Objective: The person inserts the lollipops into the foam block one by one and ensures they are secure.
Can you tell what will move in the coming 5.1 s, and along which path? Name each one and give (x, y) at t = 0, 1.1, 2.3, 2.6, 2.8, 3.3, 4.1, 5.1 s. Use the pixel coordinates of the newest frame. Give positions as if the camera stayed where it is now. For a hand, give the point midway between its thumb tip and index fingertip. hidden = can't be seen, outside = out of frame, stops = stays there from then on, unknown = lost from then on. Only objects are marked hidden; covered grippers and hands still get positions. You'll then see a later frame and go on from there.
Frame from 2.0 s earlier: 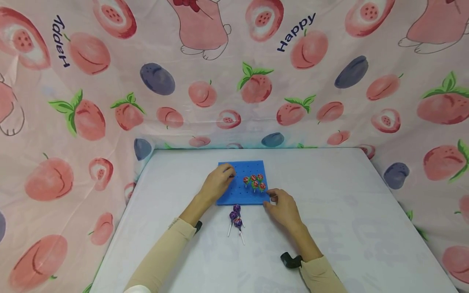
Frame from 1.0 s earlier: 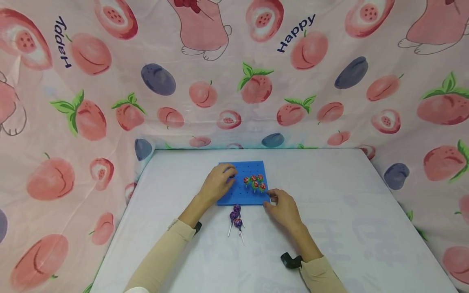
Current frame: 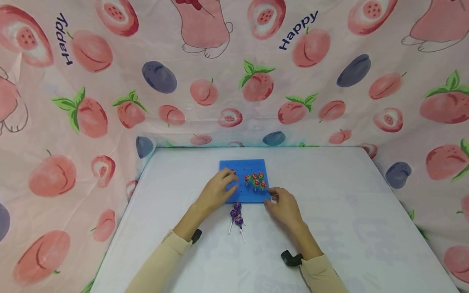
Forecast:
purple-wrapped lollipop: (234, 213) (234, 213) (234, 213) (235, 212) (235, 212) (233, 213) (228, 206) (221, 189)
left hand: (239, 184) (239, 204) (239, 212) (240, 213) (241, 214) (239, 214) (234, 207) (227, 190)

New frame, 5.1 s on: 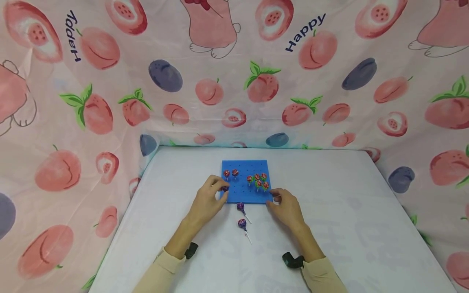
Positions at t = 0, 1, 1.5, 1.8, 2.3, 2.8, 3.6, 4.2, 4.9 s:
purple-wrapped lollipop: (224, 189) (223, 179) stops
left hand: (230, 189) (227, 181) (228, 180) (229, 180) (229, 181) (230, 183) (230, 183) (233, 183) (244, 198)

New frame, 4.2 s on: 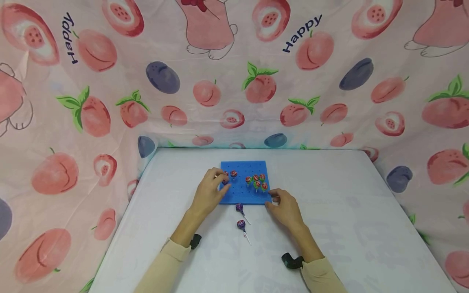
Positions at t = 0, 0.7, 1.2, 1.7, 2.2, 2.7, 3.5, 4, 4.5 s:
left hand: (231, 184) (242, 199) (245, 208) (246, 210) (245, 210) (242, 209) stops

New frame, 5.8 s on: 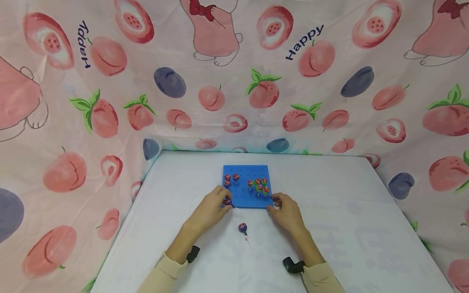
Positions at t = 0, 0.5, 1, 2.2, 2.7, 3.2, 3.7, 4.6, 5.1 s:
purple-wrapped lollipop: (227, 201) (224, 195) (223, 191) (224, 190) (225, 190) (225, 190) (225, 191) stops
left hand: (233, 203) (229, 196) (228, 192) (229, 190) (229, 190) (229, 190) (230, 192) (231, 193) (242, 203)

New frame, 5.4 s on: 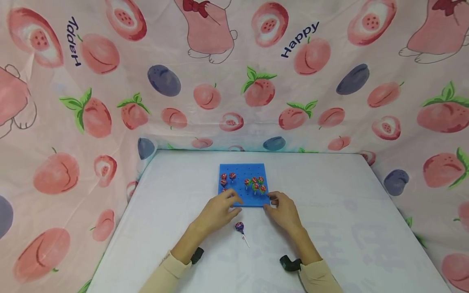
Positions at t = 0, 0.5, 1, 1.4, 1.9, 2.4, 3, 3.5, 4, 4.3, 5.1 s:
purple-wrapped lollipop: (240, 227) (240, 227) (240, 227) (240, 226) (240, 226) (240, 222) (237, 215) (238, 211) (238, 207) (237, 204) (236, 198)
left hand: (243, 208) (246, 217) (246, 223) (246, 227) (247, 228) (246, 224) (244, 219) (244, 215) (243, 210) (243, 208) (241, 201)

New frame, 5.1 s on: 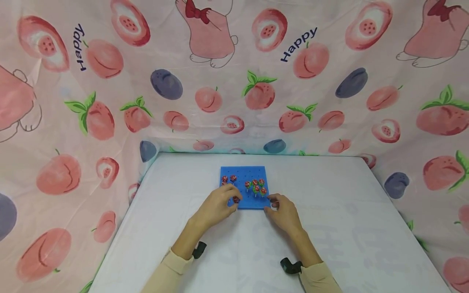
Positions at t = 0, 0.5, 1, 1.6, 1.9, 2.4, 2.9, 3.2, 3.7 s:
purple-wrapped lollipop: (236, 199) (235, 196) (234, 193) (232, 187) (232, 186) (233, 184) (232, 184) (232, 184) hidden
left hand: (242, 203) (240, 199) (239, 194) (237, 190) (237, 188) stops

